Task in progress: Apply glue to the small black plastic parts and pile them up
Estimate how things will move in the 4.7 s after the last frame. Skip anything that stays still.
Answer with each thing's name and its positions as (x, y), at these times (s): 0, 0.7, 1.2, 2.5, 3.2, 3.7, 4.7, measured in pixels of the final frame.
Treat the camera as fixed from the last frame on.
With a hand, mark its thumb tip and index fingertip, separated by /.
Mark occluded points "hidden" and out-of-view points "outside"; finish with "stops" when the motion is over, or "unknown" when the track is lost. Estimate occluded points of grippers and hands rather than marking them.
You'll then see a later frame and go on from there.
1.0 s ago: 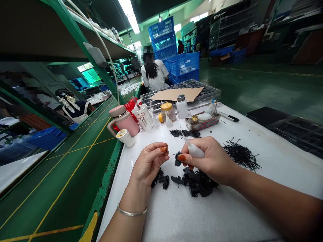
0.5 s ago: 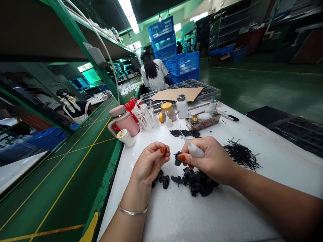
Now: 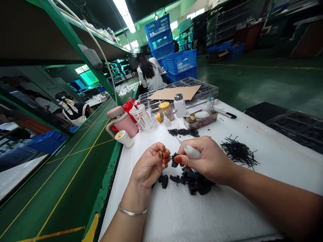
white glue bottle: (191, 152) (189, 157) (188, 158) (187, 146) (208, 119) (218, 137) (191, 151)
small black plastic part: hidden hidden hidden hidden hidden (149, 146) (164, 149)
left hand: (166, 154)/(163, 151) (170, 156)/(167, 158) (172, 157)/(167, 160) (154, 141)/(153, 137) (149, 158)/(149, 158) (151, 149)/(149, 144) (166, 153)/(164, 149)
right hand: (176, 159)/(185, 166) (177, 162)/(187, 167) (177, 162)/(189, 167) (178, 158)/(184, 160) (201, 127)/(204, 129) (226, 148)/(219, 147) (178, 155)/(177, 153)

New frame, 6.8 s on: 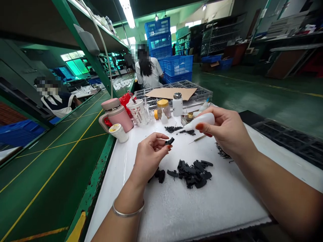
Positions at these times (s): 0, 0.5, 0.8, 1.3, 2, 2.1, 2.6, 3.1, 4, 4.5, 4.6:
white glue bottle: (201, 122) (196, 125) (196, 125) (197, 125) (198, 119) (196, 127) (186, 138) (194, 131) (192, 135) (190, 135) (198, 129)
small black plastic part: (170, 141) (171, 143) (172, 143) (171, 143) (172, 141) (172, 143) (175, 148) (177, 139) (175, 143) (176, 142) (182, 136)
left hand: (172, 145)/(168, 139) (172, 147)/(168, 135) (171, 147)/(168, 135) (172, 147)/(169, 136) (171, 146)/(167, 131) (172, 146)/(167, 128) (171, 148)/(175, 129) (173, 141)/(174, 138) (177, 148)/(177, 145) (178, 146)/(179, 141) (172, 142)/(172, 135)
right hand: (194, 126)/(197, 122) (189, 127)/(192, 128) (189, 127)/(192, 128) (189, 127)/(192, 128) (190, 127)/(193, 117) (184, 133)/(186, 128) (178, 148)/(176, 144) (180, 136)/(182, 134) (177, 141)/(180, 145) (176, 141)/(181, 144) (181, 133)/(187, 139)

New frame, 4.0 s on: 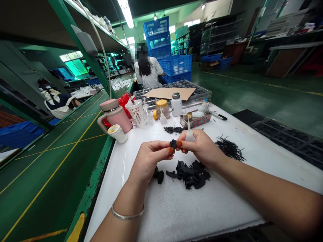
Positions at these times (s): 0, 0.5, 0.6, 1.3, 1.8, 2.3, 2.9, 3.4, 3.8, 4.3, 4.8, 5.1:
white glue bottle: (190, 136) (189, 136) (196, 130) (209, 118) (205, 121) (193, 138) (190, 143) (191, 144) (189, 147) (188, 149) stops
small black plastic part: (174, 144) (175, 142) (180, 137) (192, 125) (188, 126) (179, 146) (175, 152) (176, 153) (175, 156) (174, 158) stops
left hand: (175, 149)/(175, 146) (177, 147)/(177, 142) (171, 143)/(170, 136) (174, 135)/(175, 135) (177, 128)/(175, 132) (166, 139)/(164, 136) (170, 146)/(167, 143) (168, 147)/(165, 146) (168, 148)/(166, 147) (171, 151)/(169, 150) (173, 152)/(170, 154) (172, 152)/(171, 155)
right hand: (175, 142)/(178, 146) (174, 141)/(179, 145) (179, 134)/(185, 139) (194, 119)/(196, 127) (190, 121)/(192, 129) (178, 143)/(185, 150) (175, 150)/(182, 156) (176, 152)/(185, 157) (176, 155)/(183, 160) (178, 155)/(184, 161) (178, 157)/(185, 163) (177, 159)/(186, 164)

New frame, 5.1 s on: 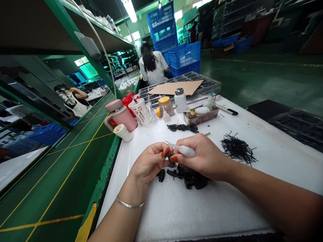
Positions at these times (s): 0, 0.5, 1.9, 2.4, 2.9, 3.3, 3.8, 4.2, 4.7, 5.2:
white glue bottle: (186, 151) (184, 156) (189, 154) (199, 129) (220, 125) (223, 131) (226, 124) (212, 116) (190, 139) (188, 145)
small black plastic part: hidden hidden hidden hidden hidden (149, 145) (155, 143) (155, 141) (162, 142) (169, 147)
left hand: (169, 152)/(169, 155) (171, 156)/(169, 155) (149, 138)/(147, 134) (149, 158)/(152, 154) (149, 157)/(150, 155) (150, 145)/(153, 143) (156, 144)/(161, 136) (157, 141)/(161, 138) (164, 143)/(163, 138) (170, 148)/(170, 144)
right hand: (173, 160)/(182, 166) (181, 159)/(182, 161) (184, 170)/(192, 171) (187, 139)/(198, 140) (222, 135)/(217, 135) (228, 142)/(224, 140) (229, 136)/(225, 136) (201, 126)/(203, 128) (176, 146)/(176, 148) (179, 146)/(176, 145)

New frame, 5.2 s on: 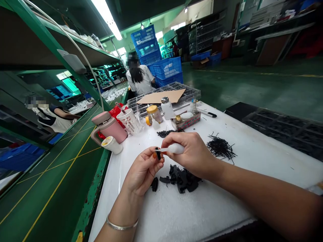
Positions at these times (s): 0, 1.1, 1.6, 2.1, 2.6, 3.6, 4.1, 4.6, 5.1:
white glue bottle: (175, 149) (174, 145) (178, 128) (177, 130) (176, 132) (177, 131) (179, 132) (175, 143) (192, 117)
left hand: (160, 154)/(160, 151) (161, 156)/(159, 151) (157, 154)/(155, 150) (160, 157)/(153, 138) (160, 157)/(153, 139) (160, 157)/(154, 139) (160, 155)/(150, 137) (160, 154)/(150, 136) (148, 139)/(148, 137)
right hand: (167, 151)/(163, 151) (163, 153)/(167, 153) (172, 128)/(171, 121) (170, 134)/(176, 133) (169, 135)/(174, 135) (170, 134)/(177, 135) (167, 145)/(171, 134) (161, 150)/(171, 154) (179, 121)/(185, 127)

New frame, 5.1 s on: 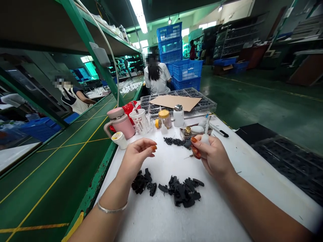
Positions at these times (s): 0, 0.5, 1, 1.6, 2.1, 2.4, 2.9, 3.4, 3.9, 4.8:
white glue bottle: (205, 138) (209, 137) (207, 138) (205, 139) (191, 158) (191, 164) (188, 167) (186, 164) (187, 165) (187, 167)
small black plastic part: hidden hidden hidden (193, 144) (175, 163) (173, 170) (171, 174) stops
left hand: (156, 147)/(157, 145) (176, 145)/(177, 147) (167, 146)/(170, 146) (170, 149)/(173, 152) (165, 157)/(163, 156) (166, 163)/(163, 162) (166, 163)/(162, 164) (170, 167)/(163, 166) (166, 162)/(161, 161) (170, 167)/(168, 167)
right hand: (191, 139)/(195, 146) (195, 136)/(197, 144) (193, 136)/(196, 143) (190, 137)/(194, 146) (174, 161)/(182, 169) (173, 172)/(183, 177) (172, 174)/(182, 180) (171, 172)/(179, 180) (170, 174)/(183, 181) (170, 175)/(176, 181)

